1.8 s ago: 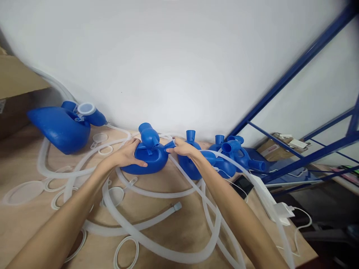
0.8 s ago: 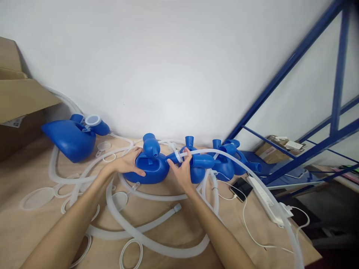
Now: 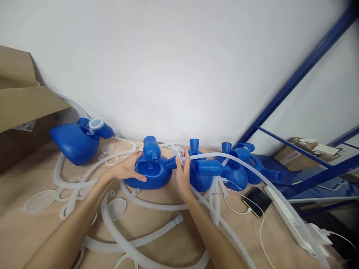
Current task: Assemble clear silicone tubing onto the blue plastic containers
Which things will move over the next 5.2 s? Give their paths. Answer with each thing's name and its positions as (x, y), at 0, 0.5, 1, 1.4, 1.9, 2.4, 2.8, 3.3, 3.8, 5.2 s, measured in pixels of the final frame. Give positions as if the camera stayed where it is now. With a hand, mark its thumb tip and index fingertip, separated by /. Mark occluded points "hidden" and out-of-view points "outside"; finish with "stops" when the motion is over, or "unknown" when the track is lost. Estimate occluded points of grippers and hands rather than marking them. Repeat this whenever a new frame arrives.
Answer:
clear corrugated tube with screw cap: (264, 178) (268, 179) (270, 174) (269, 171) (272, 176) (271, 176) (274, 178) (267, 171) (260, 165) (263, 158)
right hand: (179, 157)/(180, 149) (175, 154)/(173, 154) (174, 152)/(183, 144) (174, 157)/(176, 158) (174, 151)/(174, 147) (174, 154)/(171, 147) (164, 151)/(169, 152) (170, 150)/(171, 152) (168, 155)/(171, 152) (168, 157)/(168, 158)

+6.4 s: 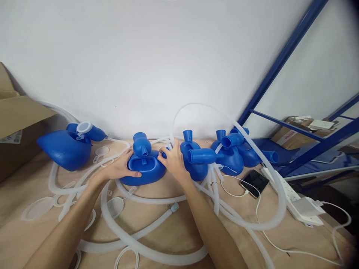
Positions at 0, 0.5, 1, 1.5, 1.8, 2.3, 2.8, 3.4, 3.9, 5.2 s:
clear corrugated tube with screw cap: (252, 144) (259, 142) (257, 145) (264, 143) (262, 146) (255, 146) (261, 144) (270, 142) (262, 152) (259, 146)
blue plastic jug: (143, 169) (144, 169) (143, 169) (144, 168) (144, 168) (145, 169) (145, 169) (145, 169) (146, 169) (152, 166)
left hand: (142, 173)/(143, 153) (142, 172)/(143, 153) (142, 173)/(142, 153) (143, 173)/(143, 154) (143, 173)/(144, 153) (143, 173)/(143, 153) (144, 173)/(144, 154) (144, 172)/(144, 152) (143, 172)/(143, 152) (152, 148)/(146, 135)
right hand: (161, 152)/(160, 151) (161, 152)/(159, 149) (162, 151)/(162, 149) (161, 151)/(162, 151) (163, 151)/(162, 152) (162, 151)/(162, 150) (163, 152)/(163, 152) (163, 151)/(162, 151) (171, 143)/(185, 128) (290, 146)/(297, 143)

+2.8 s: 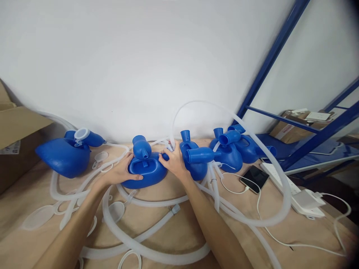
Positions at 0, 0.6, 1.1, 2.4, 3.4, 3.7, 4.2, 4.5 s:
blue funnel cup with handle: (141, 148) (141, 148) (141, 148) (143, 146) (136, 144) (133, 144) (135, 143) (139, 143)
clear corrugated tube with screw cap: (257, 140) (266, 137) (258, 147) (256, 141) (252, 149) (252, 150) (287, 59) (266, 39)
left hand: (144, 176)/(143, 156) (144, 175)/(143, 155) (142, 174)/(142, 155) (150, 150)/(144, 137) (138, 149)/(133, 140) (136, 148)/(129, 139) (139, 145)/(133, 137) (142, 146)/(136, 136)
right hand: (161, 153)/(161, 153) (162, 153)/(161, 153) (169, 144)/(182, 128) (284, 139)/(292, 136) unknown

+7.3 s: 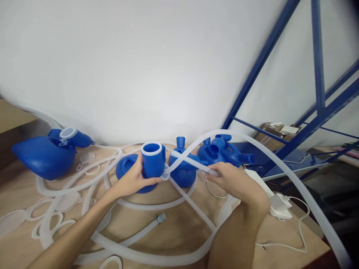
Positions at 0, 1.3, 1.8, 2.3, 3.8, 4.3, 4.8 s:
blue funnel cup with handle: (153, 161) hidden (75, 130) hidden (67, 137) (66, 132) (66, 128)
clear corrugated tube with screw cap: (269, 155) (267, 133) (256, 114) (251, 112) (244, 108) (249, 113) (248, 111)
right hand: (204, 173)/(207, 180) (164, 151)/(158, 141) (153, 165)/(144, 157) (154, 164)/(144, 156) (149, 167)/(145, 148) (153, 169)/(153, 166) (143, 162)/(139, 149)

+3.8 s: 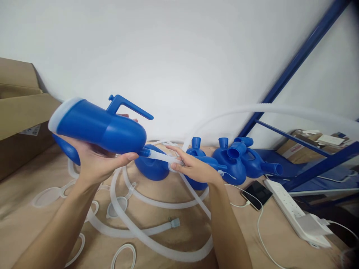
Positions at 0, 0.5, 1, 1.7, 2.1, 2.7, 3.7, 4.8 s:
blue funnel cup with handle: (100, 129) (98, 124) (97, 120) (103, 123) (97, 125) (105, 136) hidden (135, 148)
clear corrugated tube with screw cap: (286, 110) (290, 116) (290, 114) (293, 114) (293, 127) (298, 115) (303, 129) (309, 124)
right hand: (168, 164)/(163, 145) (170, 167)/(169, 164) (162, 159)/(158, 146) (168, 161)/(156, 148) (168, 159)/(168, 144) (172, 150)/(165, 144) (196, 138)/(201, 159) (190, 142)/(189, 143)

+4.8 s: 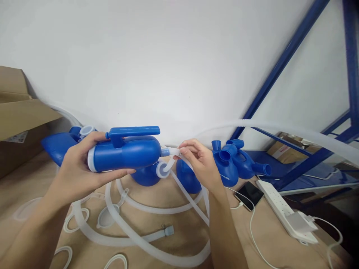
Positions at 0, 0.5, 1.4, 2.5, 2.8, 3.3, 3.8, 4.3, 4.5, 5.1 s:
blue funnel cup with handle: (126, 153) (126, 149) (138, 167) (177, 123) (175, 127) (174, 133) (134, 162) (145, 163) stops
clear corrugated tube with screw cap: (280, 128) (277, 126) (279, 117) (260, 147) (255, 163) (247, 168) (246, 148) (248, 155) (251, 151) (251, 117)
clear round lid with tab: (108, 216) (108, 216) (108, 216) (108, 216) (113, 212) (130, 172) (98, 156) (113, 165) (118, 155) (109, 158)
left hand: (132, 168)/(116, 140) (132, 163)/(115, 138) (139, 176)/(138, 154) (119, 206)/(121, 197) (128, 210)/(129, 201) (135, 161)/(130, 162) (113, 139)/(111, 143) (139, 149)/(143, 151) (134, 147)/(141, 145) (127, 140)/(139, 146)
right hand: (180, 146)/(179, 147) (174, 149)/(171, 143) (164, 153)/(160, 158) (178, 140)/(177, 140) (179, 142)/(177, 135) (182, 147)/(174, 142) (152, 172)/(149, 150) (144, 179)/(146, 151) (140, 179)/(146, 150) (139, 178)/(148, 147)

